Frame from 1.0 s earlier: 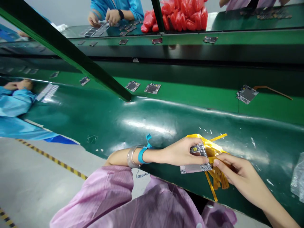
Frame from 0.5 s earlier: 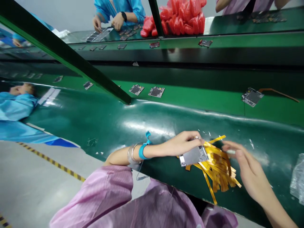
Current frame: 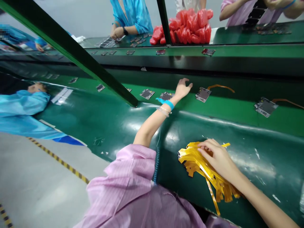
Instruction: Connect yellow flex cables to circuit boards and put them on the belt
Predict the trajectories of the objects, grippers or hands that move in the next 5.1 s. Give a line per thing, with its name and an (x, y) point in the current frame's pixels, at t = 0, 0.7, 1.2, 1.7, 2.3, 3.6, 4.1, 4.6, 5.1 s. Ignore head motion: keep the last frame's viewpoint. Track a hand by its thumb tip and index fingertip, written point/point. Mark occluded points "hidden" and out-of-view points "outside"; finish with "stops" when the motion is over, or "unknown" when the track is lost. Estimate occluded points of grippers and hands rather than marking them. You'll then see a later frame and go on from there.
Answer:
small circuit board: (147, 94) (150, 94) (153, 92) (202, 168) (207, 165) (199, 179) (198, 177) (196, 101) (195, 91)
yellow flex cable: hidden hidden (236, 189) (226, 171) (228, 177) (217, 182) (215, 181) (220, 92) (259, 98)
left hand: (191, 84)/(190, 82) (156, 98)/(161, 90) (161, 99)/(161, 88) (204, 171)/(197, 162) (208, 166)/(199, 157) (215, 186)/(207, 178) (214, 183)/(208, 178) (201, 96)/(198, 96) (154, 94)/(159, 85)
right hand: (200, 147)/(198, 149) (186, 146)/(182, 147) (233, 161)/(234, 154) (215, 165)/(214, 166) (217, 172)/(219, 168) (213, 183)/(218, 196) (212, 181)/(214, 194) (224, 148)/(223, 141) (183, 147)/(184, 151)

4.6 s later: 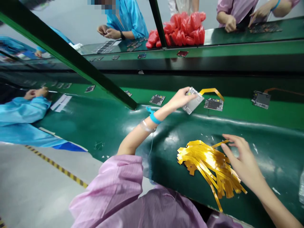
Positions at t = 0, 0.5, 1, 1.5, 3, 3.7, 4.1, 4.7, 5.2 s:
small circuit board: (193, 101) (278, 102) stops
small circuit board: (128, 94) (128, 94) hidden hidden (207, 165) (200, 172) stops
yellow flex cable: (213, 91) (249, 93) stops
yellow flex cable: hidden hidden hidden (221, 159) (224, 171) (220, 175) (219, 175) (217, 174) (217, 174)
left hand: (198, 95)/(195, 96) (153, 96)/(157, 87) (149, 94)/(146, 87) unknown
right hand: (223, 145)/(221, 138) (183, 147)/(185, 151) (199, 148)/(200, 152) (212, 157)/(212, 158) (218, 167)/(216, 164) (218, 170)/(221, 182) (219, 171)/(222, 184) (218, 174)/(221, 183) (216, 173)/(219, 184)

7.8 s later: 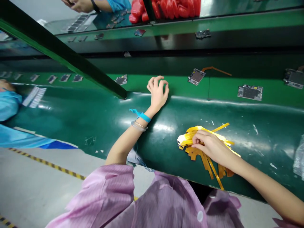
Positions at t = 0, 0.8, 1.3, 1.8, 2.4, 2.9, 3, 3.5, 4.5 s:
small circuit board: (122, 80) (122, 80) (122, 80) (138, 78) (164, 82) (210, 151) (217, 150) (205, 159) (203, 141)
yellow flex cable: hidden (200, 138) (205, 134) (227, 128) (232, 134) (224, 149) (228, 151) (223, 155) (226, 138)
left hand: (166, 86)/(168, 85) (168, 86)/(169, 87) (168, 87)/(169, 88) (145, 82)/(146, 74) (166, 90)/(165, 86) (208, 151)/(207, 145) (212, 146)/(208, 140) (215, 154)/(211, 150) (215, 128)/(204, 127)
right hand: (195, 143)/(197, 147) (196, 141)/(200, 142) (197, 138)/(207, 142) (226, 133)/(219, 137) (227, 138)/(221, 138) (219, 147)/(217, 148) (220, 151)/(220, 150) (222, 152)/(224, 164) (234, 145)/(228, 137)

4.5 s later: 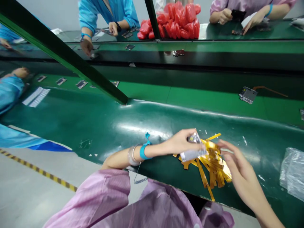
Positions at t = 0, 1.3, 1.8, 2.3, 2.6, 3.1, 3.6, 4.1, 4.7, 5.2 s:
small circuit board: (193, 148) (260, 97) stops
small circuit board: (115, 84) (115, 84) (129, 81) (143, 79) (189, 145) (198, 158) (194, 163) (192, 166) (193, 161) (194, 89)
yellow flex cable: (216, 147) (253, 95) stops
yellow flex cable: hidden (198, 156) (208, 153) (218, 151) (214, 155) (214, 162) (211, 166) (209, 168) (216, 163) (214, 80)
left hand: (206, 137)/(197, 135) (173, 100)/(174, 97) (138, 87)/(134, 83) (148, 86)/(147, 83) (193, 140)/(185, 141) (202, 155)/(197, 158) (207, 166)/(206, 159) (205, 171)/(206, 163) (207, 160)/(201, 162) (191, 80)/(190, 82)
right hand: (223, 154)/(219, 146) (203, 153)/(203, 153) unknown

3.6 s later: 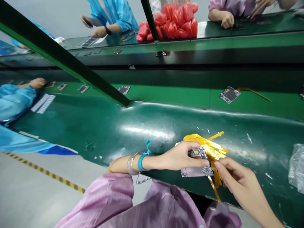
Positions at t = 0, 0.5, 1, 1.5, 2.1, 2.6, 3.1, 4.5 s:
small circuit board: (197, 163) (195, 166) (196, 161) (194, 88) (196, 86) stops
small circuit board: hidden hidden (118, 89) (118, 89) (118, 89) hidden hidden (198, 164)
yellow flex cable: (215, 166) (213, 168) (220, 163) (214, 78) (217, 76) stops
yellow flex cable: hidden hidden hidden hidden hidden (204, 151) (199, 144) (224, 165)
left hand: (211, 165)/(210, 158) (209, 171)/(210, 162) (210, 160)/(205, 161) (191, 79)/(190, 81) (144, 98)/(149, 95) (139, 88)/(136, 83) (143, 93)/(142, 88) (199, 170)/(195, 170)
right hand: (215, 164)/(215, 175) (212, 169)/(213, 180) (229, 161)/(217, 157) (220, 145)/(217, 141) (189, 141)/(190, 146) (202, 151)/(203, 149) (202, 144)/(200, 147) (211, 162)/(209, 164)

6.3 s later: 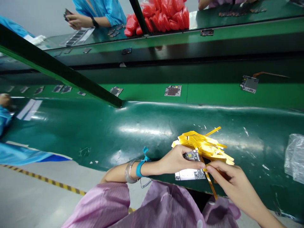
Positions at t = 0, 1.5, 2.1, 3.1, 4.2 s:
small circuit board: (191, 166) (219, 86) stops
yellow flex cable: (211, 168) (243, 95) stops
left hand: (207, 167)/(192, 166) (174, 119)/(176, 120) (175, 119)/(176, 121) (188, 166)/(191, 167) (194, 171)/(195, 170)
right hand: (208, 168)/(206, 177) (206, 137)/(202, 138) (206, 133)/(207, 136) (211, 178)/(204, 166) (209, 182)/(206, 172)

